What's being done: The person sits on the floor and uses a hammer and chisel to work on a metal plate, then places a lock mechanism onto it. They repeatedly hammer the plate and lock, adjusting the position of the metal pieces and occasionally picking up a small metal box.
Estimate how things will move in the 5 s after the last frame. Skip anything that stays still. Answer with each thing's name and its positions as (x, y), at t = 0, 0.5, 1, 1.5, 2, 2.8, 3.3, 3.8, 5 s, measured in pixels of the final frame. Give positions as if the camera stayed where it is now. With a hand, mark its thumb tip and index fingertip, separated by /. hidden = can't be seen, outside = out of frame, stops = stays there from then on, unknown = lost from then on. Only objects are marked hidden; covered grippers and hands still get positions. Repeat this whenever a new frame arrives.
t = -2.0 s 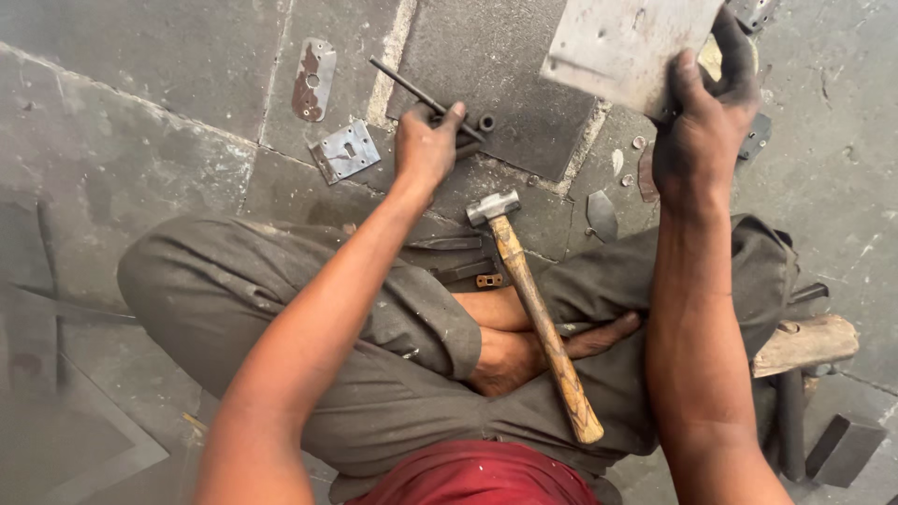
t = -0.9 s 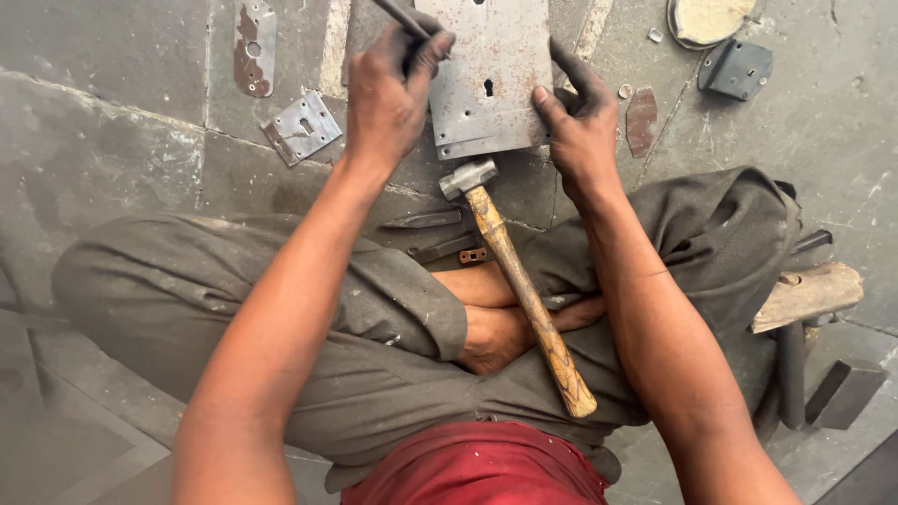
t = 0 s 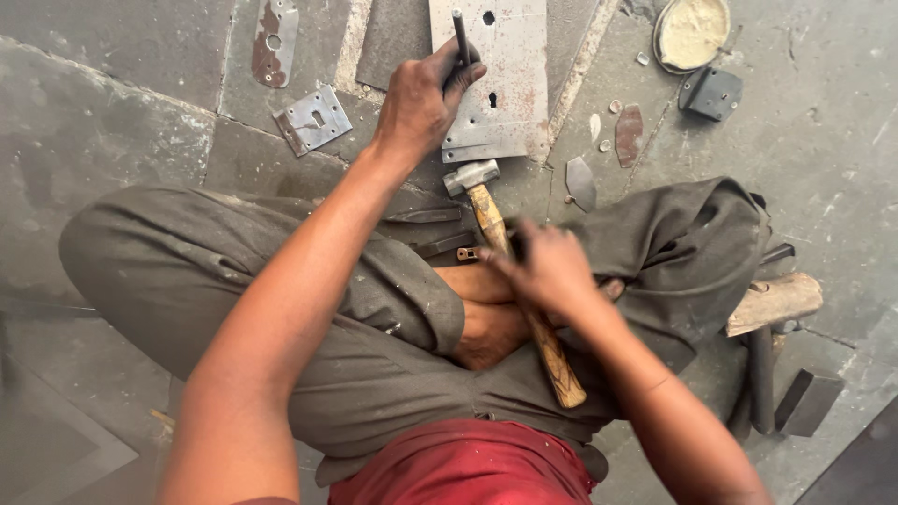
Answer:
large rectangular metal plate with keyhole: (494, 73) (494, 73) (494, 73) (494, 73) (494, 73) (503, 34) (496, 76) (500, 74) (483, 67)
wooden-handled hammer: (516, 281) (805, 176) (842, 179) (579, 173) (508, 303) (508, 303) (508, 303) (508, 303) (836, 107)
thin round steel punch: (462, 42) (481, 55) (471, 77) (466, 77) (466, 67) outside (421, 46) (464, 50) (470, 66)
left hand: (479, 74)/(472, 70) (489, 78)/(479, 64) (479, 80)/(476, 67) (480, 86)/(477, 63) (482, 80)/(474, 69) outside (432, 36)/(432, 43) (479, 65)/(468, 56) (479, 72)/(481, 51)
right hand: (490, 257)/(523, 228) (699, 213)/(722, 188) (719, 182)/(741, 157) (577, 186)/(577, 148) (575, 159)/(587, 156) (586, 48)/(603, 15) (559, 96)/(575, 77) (555, 102)/(572, 79) (725, 160)/(728, 174)

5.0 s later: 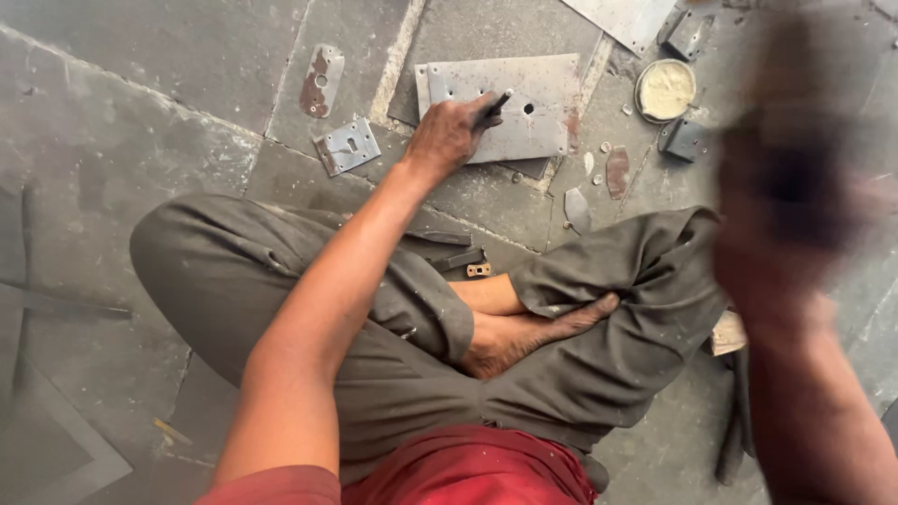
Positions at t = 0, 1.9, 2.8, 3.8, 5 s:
large rectangular metal plate with keyhole: (505, 109) (536, 86) (515, 103) (515, 103) (479, 87)
wooden-handled hammer: (789, 126) (522, 289) (519, 294) (548, 114) (517, 309)
thin round steel punch: (494, 108) hidden (460, 60) (465, 87) (444, 23)
left hand: (502, 113)/(504, 97) (416, 27)/(412, 18) (471, 87)/(467, 78) (466, 94)/(469, 76) (451, 24)/(448, 15)
right hand: (712, 168)/(714, 182) (592, 94)/(596, 72) (498, 261)/(514, 229) (566, 141)/(562, 78) (528, 128)/(524, 114)

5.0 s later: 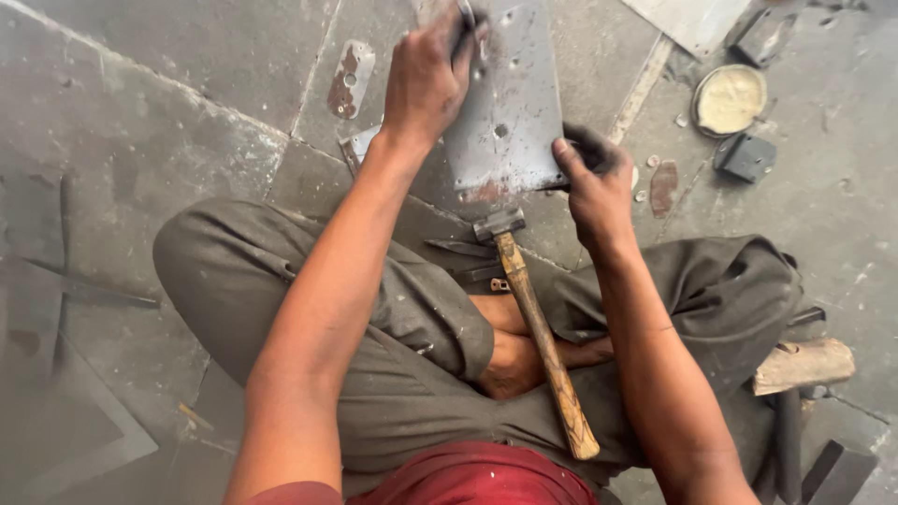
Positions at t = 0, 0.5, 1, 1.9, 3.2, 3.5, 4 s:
wooden-handled hammer: (539, 331) (539, 331) (539, 331) (655, 94) (536, 347) stops
thin round steel punch: (470, 21) (471, 40) (488, 54) (504, 70) (517, 81) (496, 56) (475, 39)
left hand: (478, 23)/(474, 13) (491, 51)/(487, 53) (501, 83)/(496, 71) (505, 84)/(506, 62) (521, 106)/(523, 91) (510, 55)/(510, 57) (501, 58)/(496, 57)
right hand: (558, 138)/(554, 121) (542, 135)/(536, 124) (541, 165)/(550, 148) (646, 152)/(661, 83) (562, 201)/(565, 189) (554, 164)/(554, 158) (546, 162)/(548, 152)

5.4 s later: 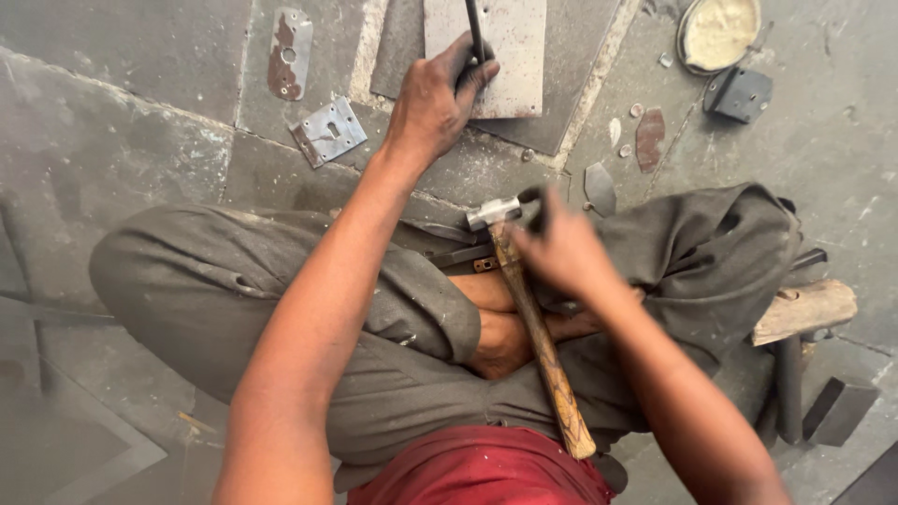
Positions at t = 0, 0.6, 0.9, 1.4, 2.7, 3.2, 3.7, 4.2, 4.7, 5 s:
large rectangular metal plate with keyhole: (494, 49) (494, 49) (494, 49) (494, 49) (477, 48) (466, 14) stops
wooden-handled hammer: (535, 325) (592, 239) (606, 152) (631, 154) (575, 200) (581, 205) (580, 146) (566, 42) outside (588, 19)
thin round steel punch: (474, 31) (486, 51) (477, 74) (479, 84) (403, 205) stops
flat dark steel chisel: (441, 231) (441, 231) (441, 231) (441, 231) (441, 231) (446, 246) outside outside outside outside
left hand: (495, 67)/(486, 61) (495, 80)/(495, 68) (489, 78)/(493, 63) (487, 83)/(491, 61) (450, 80)/(441, 67) (429, 226)/(427, 220) outside outside outside outside
right hand: (508, 214)/(535, 186) (572, 226)/(588, 210) (607, 134)/(587, 83) (638, 152)/(632, 122) (558, 158)/(588, 115) (561, 177)/(569, 156) (567, 172)/(594, 137) (589, 96)/outside (705, 73)/outside (603, 78)/outside

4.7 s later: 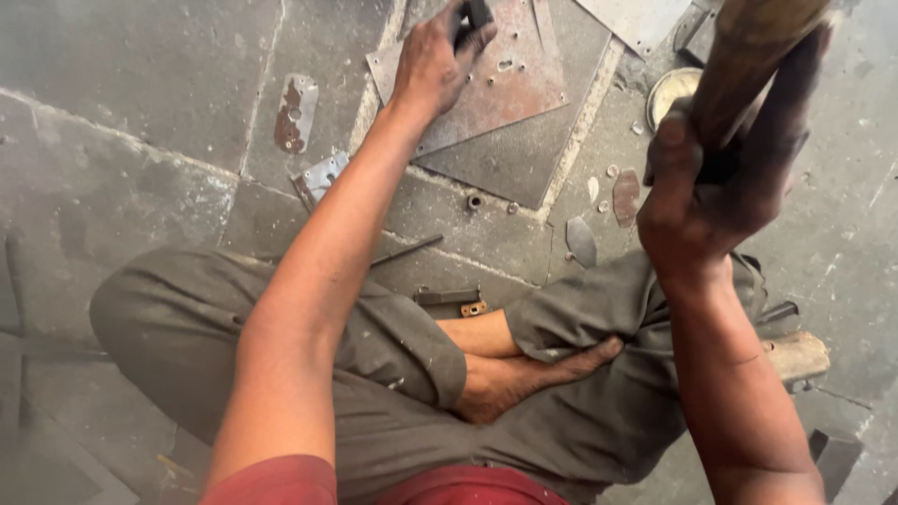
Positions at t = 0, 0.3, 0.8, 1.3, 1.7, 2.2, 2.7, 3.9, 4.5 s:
wooden-handled hammer: (737, 77) (578, 89) (752, 95) (740, 101) (608, 129) (631, 106) (714, 88) (524, 129) (502, 116)
flat dark steel chisel: (477, 17) (484, 35) (488, 45) (529, 30) (521, 26) (526, 24) (524, 11) (421, 137) (416, 237)
left hand: (495, 34)/(479, 7) (495, 40)/(487, 21) (500, 59)/(486, 29) (532, 46)/(526, 28) (519, 48)/(519, 29) (527, 40)/(520, 35) (523, 22)/(518, 4) (405, 141)/(421, 119) (457, 145)/(406, 35)
right hand: (689, 138)/(808, 75) (597, 137)/(622, 66) (673, 152)/(760, 108) (694, 144)/(773, 86) (612, 169)/(637, 105) (629, 163)/(650, 98) (654, 121)/(683, 68) (532, 173)/(547, 102) (521, 152)/(520, 101)

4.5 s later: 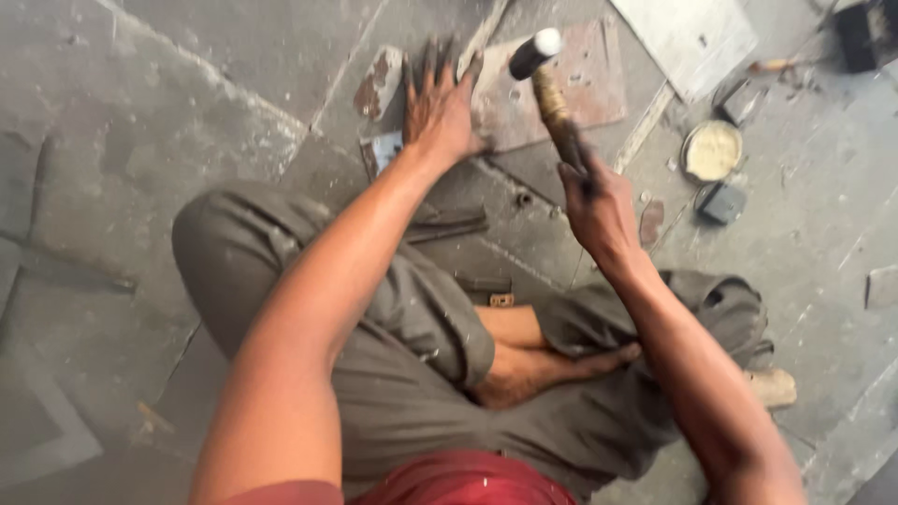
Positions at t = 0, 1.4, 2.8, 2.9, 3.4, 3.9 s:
large rectangular metal plate with keyhole: (540, 87) (540, 87) (540, 87) (540, 87) (532, 113) (545, 102)
wooden-handled hammer: (564, 129) (613, 159) (728, 175) (628, 156) (771, 132) (645, 150)
left hand: (499, 152)/(478, 44) (514, 170)/(515, 40) (527, 171)/(529, 41) (527, 160)/(532, 38) (562, 111)/(568, 99) (530, 157)/(538, 45)
right hand: (572, 165)/(584, 119) (621, 188)/(629, 162) (673, 197)/(703, 154) (638, 193)/(653, 151) (732, 179)/(769, 160) (663, 179)/(688, 131)

